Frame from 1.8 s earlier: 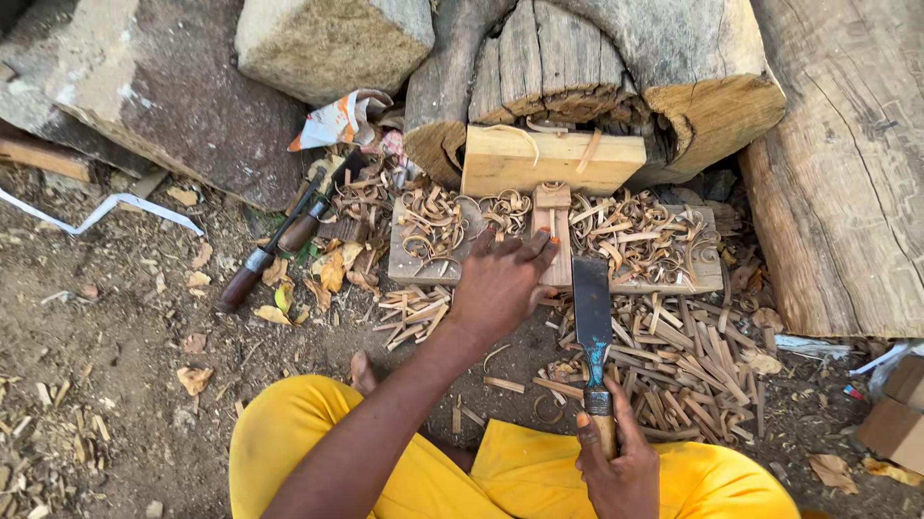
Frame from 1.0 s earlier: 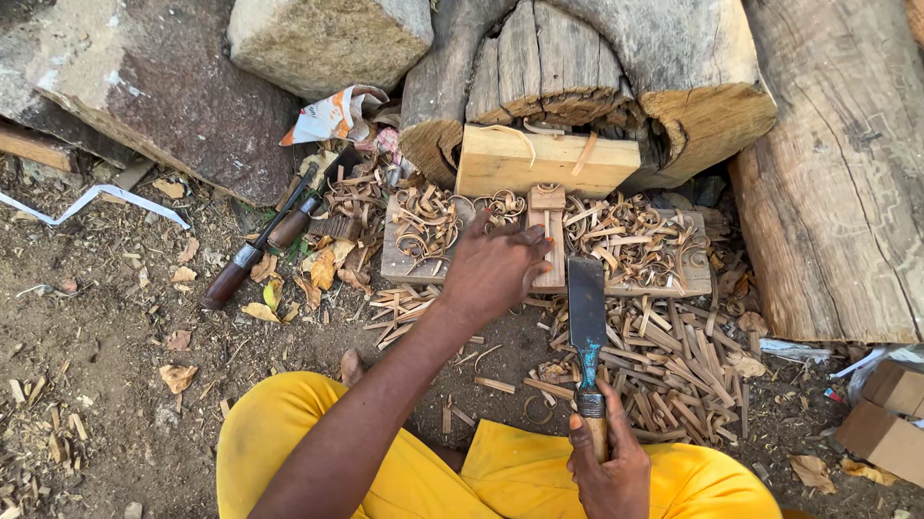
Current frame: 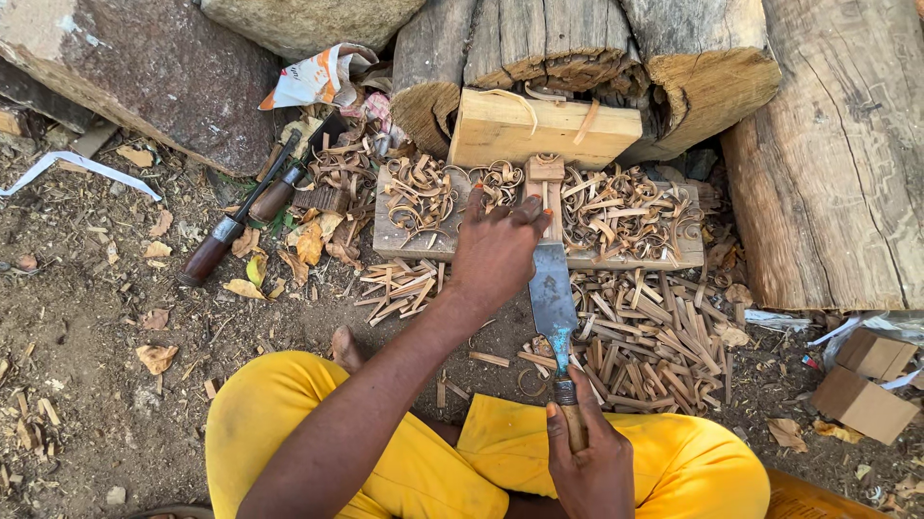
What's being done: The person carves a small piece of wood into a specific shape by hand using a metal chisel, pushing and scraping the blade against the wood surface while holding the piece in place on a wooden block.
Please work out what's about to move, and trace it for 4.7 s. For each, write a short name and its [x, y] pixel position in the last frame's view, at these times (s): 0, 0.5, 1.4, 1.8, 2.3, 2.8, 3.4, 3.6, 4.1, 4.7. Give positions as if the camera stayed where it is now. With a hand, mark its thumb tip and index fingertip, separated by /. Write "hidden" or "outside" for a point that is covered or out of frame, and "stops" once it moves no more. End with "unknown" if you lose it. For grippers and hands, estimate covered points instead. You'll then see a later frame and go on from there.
wide metal chisel with wooden handle: [560, 346] [563, 342] [553, 318] [573, 288] [583, 348] [573, 346] [574, 346] [567, 341] [566, 340] [563, 311]
left hand: [507, 246]/[542, 216] [513, 249]/[542, 215] [552, 305]/[551, 267] [557, 252]/[564, 213] [547, 256]/[546, 225] [529, 250]/[539, 231] [496, 235]/[545, 223] [504, 234]/[551, 213] [514, 244]/[552, 201] [543, 286]/[545, 256]
right hand: [553, 408]/[574, 367] [555, 404]/[573, 361] [542, 375]/[564, 329] [559, 349]/[582, 309] [568, 411]/[591, 377] [560, 406]/[583, 374] [561, 407]/[582, 374] [556, 404]/[578, 370] [555, 408]/[574, 360] [546, 364]/[562, 322]

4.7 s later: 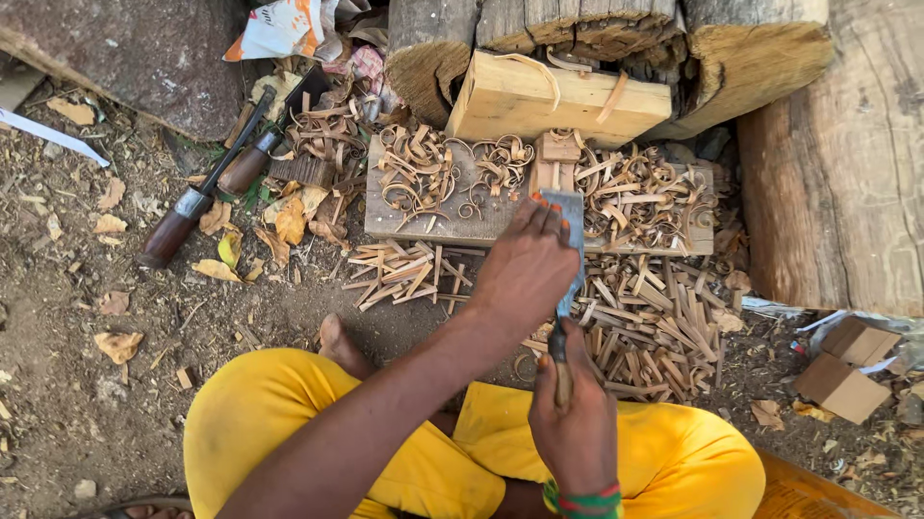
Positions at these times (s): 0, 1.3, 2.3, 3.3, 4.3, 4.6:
wide metal chisel with wooden handle: [564, 298] [567, 323] [566, 325] [565, 331] [551, 335] [547, 337]
left hand: [544, 269]/[546, 237] [532, 226]/[542, 215] [534, 221]/[550, 203] [499, 226]/[538, 199] [505, 226]/[533, 196] [515, 234]/[531, 203]
right hand: [547, 354]/[565, 311] [548, 385]/[572, 349] [544, 387]/[571, 350] [550, 397]/[574, 361] [542, 402]/[560, 363] [536, 401]/[554, 364]

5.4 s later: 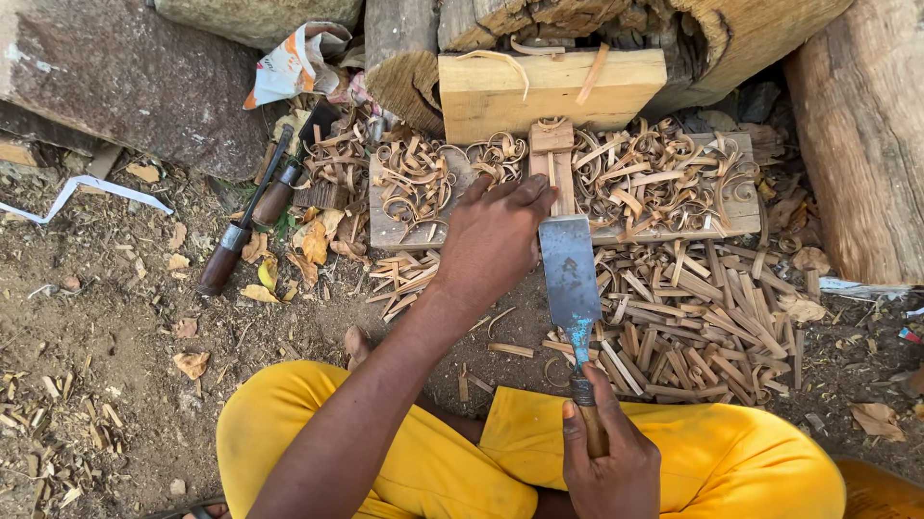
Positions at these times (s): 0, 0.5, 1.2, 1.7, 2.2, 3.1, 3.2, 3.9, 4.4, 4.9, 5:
wide metal chisel with wooden handle: [579, 333] [583, 334] [585, 336] [586, 333] [597, 330] [589, 332] [589, 333] [594, 325] [590, 299] [640, 282] [656, 309]
left hand: [518, 227]/[550, 194] [526, 229]/[552, 190] [531, 229]/[555, 185] [528, 230]/[552, 189] [536, 233]/[551, 209] [539, 229]/[561, 184] [539, 229]/[561, 186] [539, 230]/[567, 185] [587, 290]/[577, 244] [554, 204]/[568, 163] [530, 197]/[555, 163]
right hand: [570, 406]/[590, 367] [576, 406]/[595, 357] [578, 405]/[598, 363] [577, 402]/[598, 362] [590, 400]/[607, 359] [584, 402]/[603, 361] [582, 401]/[604, 358] [587, 399]/[607, 355] [582, 364]/[603, 321] [615, 360]/[636, 320] [641, 386]/[662, 344]

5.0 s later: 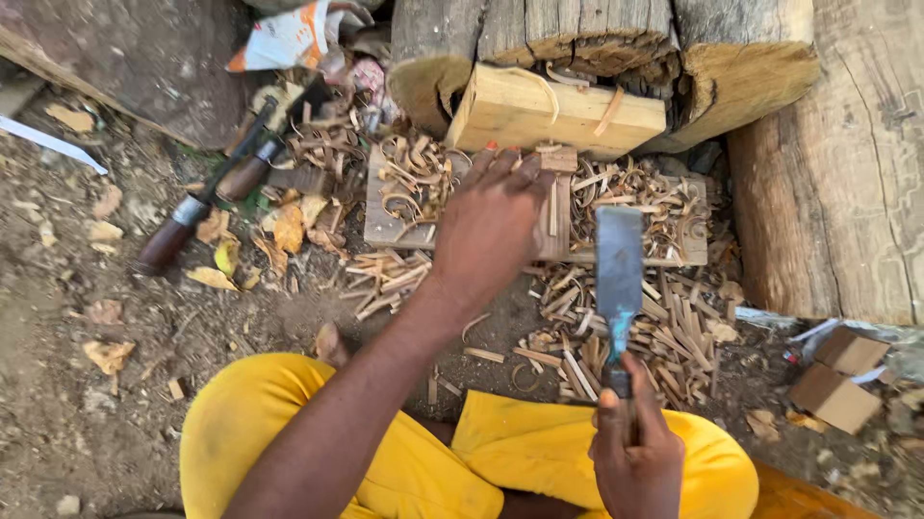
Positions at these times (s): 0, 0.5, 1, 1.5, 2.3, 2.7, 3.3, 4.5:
wide metal chisel with wooden handle: [618, 324] [583, 346] [577, 344] [565, 306] [587, 319] [583, 315] [580, 314] [657, 376]
thin wooden strip: [553, 208] [553, 193] [553, 193] [551, 187] [538, 191] [531, 193] [517, 239] [419, 222]
left hand: [517, 210]/[543, 182] [515, 241]/[556, 218] [520, 248]/[552, 218] [550, 273]/[555, 254] [516, 226]/[545, 216] [529, 199]/[540, 151] [518, 249]/[533, 201] [422, 256]/[438, 246]
right hand: [603, 393]/[620, 356] [579, 412]/[596, 377] [569, 409]/[587, 370] [555, 370]/[572, 330] [568, 370]/[582, 342] [564, 366]/[581, 338] [556, 361]/[574, 331] [632, 420]/[656, 368]

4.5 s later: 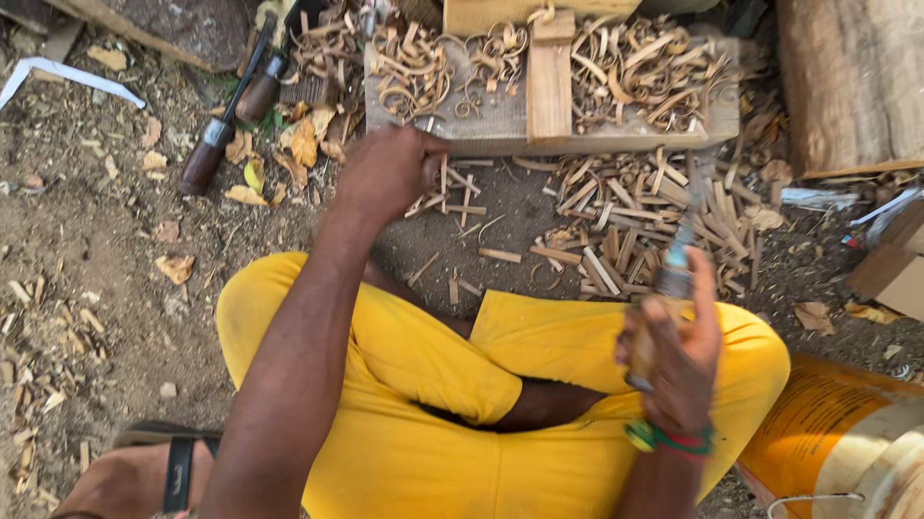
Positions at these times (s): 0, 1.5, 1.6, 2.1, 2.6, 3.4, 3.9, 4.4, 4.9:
wide metal chisel with wooden handle: [679, 259] [683, 252] [683, 247] [681, 250] [673, 256] [666, 237] [649, 232] stops
thin wooden strip: hidden hidden [526, 95] [585, 44] hidden hidden hidden hidden [550, 100]
left hand: [434, 164]/[451, 154] [543, 107]/[558, 78] [520, 100]/[532, 64] [567, 92]/[579, 65] [533, 85]/[541, 44] [537, 119]/[565, 77] [531, 142]/[560, 117] [549, 138]/[569, 107] [560, 158]/[572, 129]
right hand: [648, 303]/[680, 255] [638, 288]/[663, 267] [638, 286]/[663, 267] [637, 291]/[664, 270] [631, 294]/[662, 275] [627, 284]/[651, 267] [617, 281]/[649, 266] stops

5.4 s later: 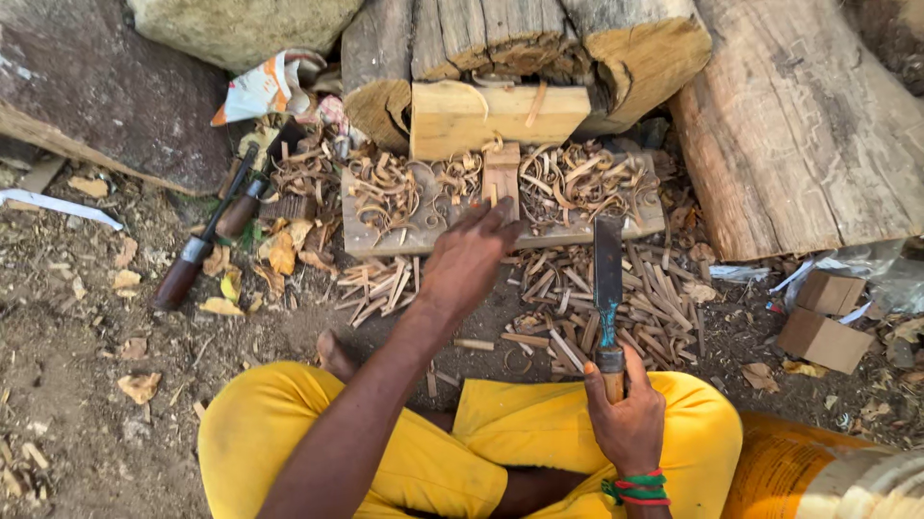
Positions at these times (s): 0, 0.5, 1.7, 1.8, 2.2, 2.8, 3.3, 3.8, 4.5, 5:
wide metal chisel with wooden handle: [608, 317] [609, 320] [599, 321] [583, 325] [551, 320] [536, 309] stops
thin wooden strip: [494, 196] hidden hidden hidden hidden [510, 180] stops
left hand: [472, 255]/[518, 227] [490, 225]/[531, 205] [479, 219]/[508, 198] [483, 219]/[510, 197] [505, 218]/[513, 198] [476, 231]/[512, 197] [482, 224]/[511, 195] stops
right hand: [587, 363]/[610, 346] [588, 365]/[611, 347] [584, 374]/[610, 342] [571, 384]/[595, 344] [542, 384]/[567, 343] [533, 371]/[551, 334] stops

